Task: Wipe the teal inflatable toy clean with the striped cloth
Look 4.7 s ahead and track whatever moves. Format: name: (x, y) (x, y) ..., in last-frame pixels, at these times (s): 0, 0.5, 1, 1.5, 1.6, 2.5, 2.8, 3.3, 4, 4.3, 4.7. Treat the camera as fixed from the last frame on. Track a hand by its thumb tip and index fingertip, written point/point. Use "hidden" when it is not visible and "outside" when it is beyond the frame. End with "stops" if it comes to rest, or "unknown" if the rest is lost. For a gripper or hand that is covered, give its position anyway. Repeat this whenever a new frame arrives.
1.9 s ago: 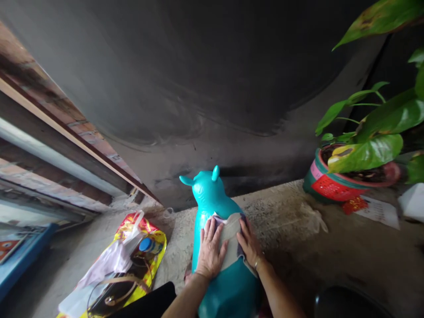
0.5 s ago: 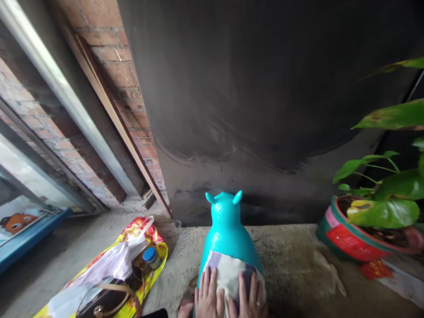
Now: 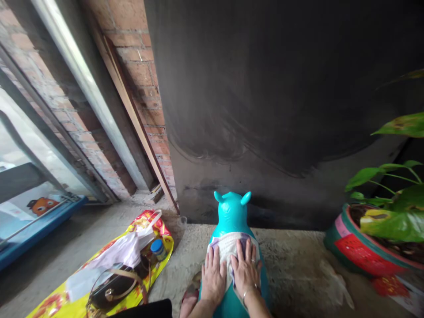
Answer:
white and purple striped cloth: (230, 252) (232, 276) (227, 247) (229, 273) (225, 266) (228, 294) (220, 284) (227, 299) (229, 272) (233, 294) (231, 274)
left hand: (221, 264)/(216, 249) (219, 285)/(214, 269) (219, 255)/(214, 244) (218, 292)/(213, 275) (219, 289)/(214, 273) outside/(210, 298) (210, 303)/(206, 289) outside/(203, 303) (217, 277)/(211, 263) (217, 310)/(211, 287) (217, 287)/(212, 267)
right hand: (235, 259)/(238, 244) (234, 289)/(239, 270) (233, 250)/(233, 235) (232, 290)/(232, 269) (228, 276)/(224, 255) outside/(230, 295) (215, 286)/(212, 263) outside/(230, 302) (238, 272)/(234, 254) outside/(245, 294) (234, 274)/(241, 255)

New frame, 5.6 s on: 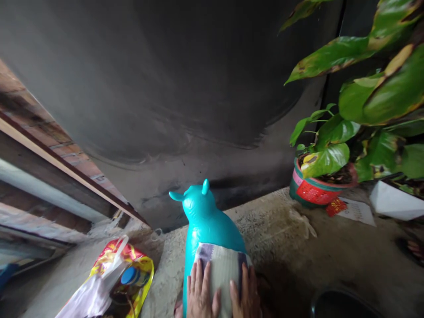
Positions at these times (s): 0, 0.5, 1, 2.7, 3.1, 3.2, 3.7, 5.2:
white and purple striped cloth: (224, 272) (214, 242) (216, 246) (218, 267) (218, 266) (218, 261) (214, 256) (212, 283)
left hand: (213, 290)/(208, 267) (210, 254)/(204, 238) (208, 254)/(202, 239) (216, 285)/(207, 268) (216, 289)/(206, 269) (216, 284)/(206, 265) (206, 271)/(200, 254) outside
right hand: (232, 284)/(246, 266) (217, 228)/(219, 213) (224, 245)/(228, 234) unknown

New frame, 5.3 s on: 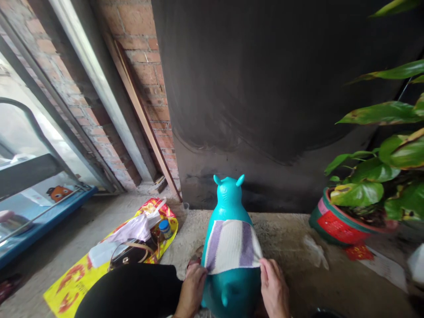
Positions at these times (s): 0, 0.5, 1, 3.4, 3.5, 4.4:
white and purple striped cloth: (232, 246) (231, 263) (227, 251) (228, 237) (226, 229) (225, 242)
left hand: (209, 272)/(210, 276) (190, 241)/(191, 247) (211, 238)/(214, 229) (221, 240)/(219, 229) (218, 228)/(216, 220) (215, 249)/(214, 240)
right hand: (263, 268)/(260, 262) (271, 247)/(267, 239) (241, 228)/(243, 219) (224, 249)/(222, 238) (223, 237)/(220, 228) (220, 253)/(215, 244)

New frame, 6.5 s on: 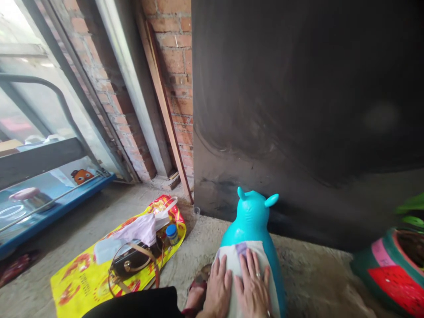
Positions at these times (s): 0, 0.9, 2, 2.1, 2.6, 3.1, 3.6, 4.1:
white and purple striped cloth: (241, 269) (242, 280) (254, 268) (252, 260) (252, 246) (251, 274) (246, 258) (244, 285)
left hand: (227, 273)/(222, 258) (233, 289)/(227, 267) (256, 286)/(258, 264) (256, 273)/(256, 253) (252, 256)/(252, 239) (240, 287)/(242, 264) (239, 264)/(237, 246) (232, 301)/(230, 276)
right hand: (237, 275)/(239, 255) (244, 292)/(256, 279) (265, 293)/(260, 282) (265, 276)/(260, 265) (263, 249)/(261, 240) (254, 286)/(262, 275) (252, 261)/(261, 249) (247, 297)/(258, 281)

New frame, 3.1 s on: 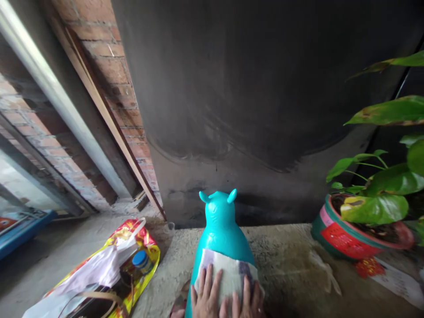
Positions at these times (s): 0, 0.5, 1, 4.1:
white and purple striped cloth: (229, 276) (222, 261) (223, 290) (223, 276)
left hand: (218, 294)/(218, 269) (215, 270)/(212, 252) (213, 312)/(209, 286) (216, 296)/(211, 272)
right hand: (233, 287)/(240, 273) (228, 262)/(236, 248) (226, 301)/(236, 281) (226, 294)/(227, 276)

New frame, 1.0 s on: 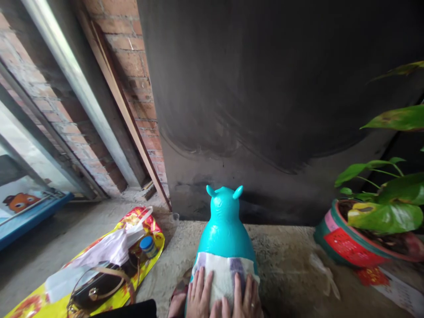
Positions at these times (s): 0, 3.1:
white and purple striped cloth: (224, 278) (224, 266)
left hand: (213, 297)/(211, 273) (217, 283)/(213, 260)
right hand: (227, 288)/(236, 271) (226, 282)/(228, 266)

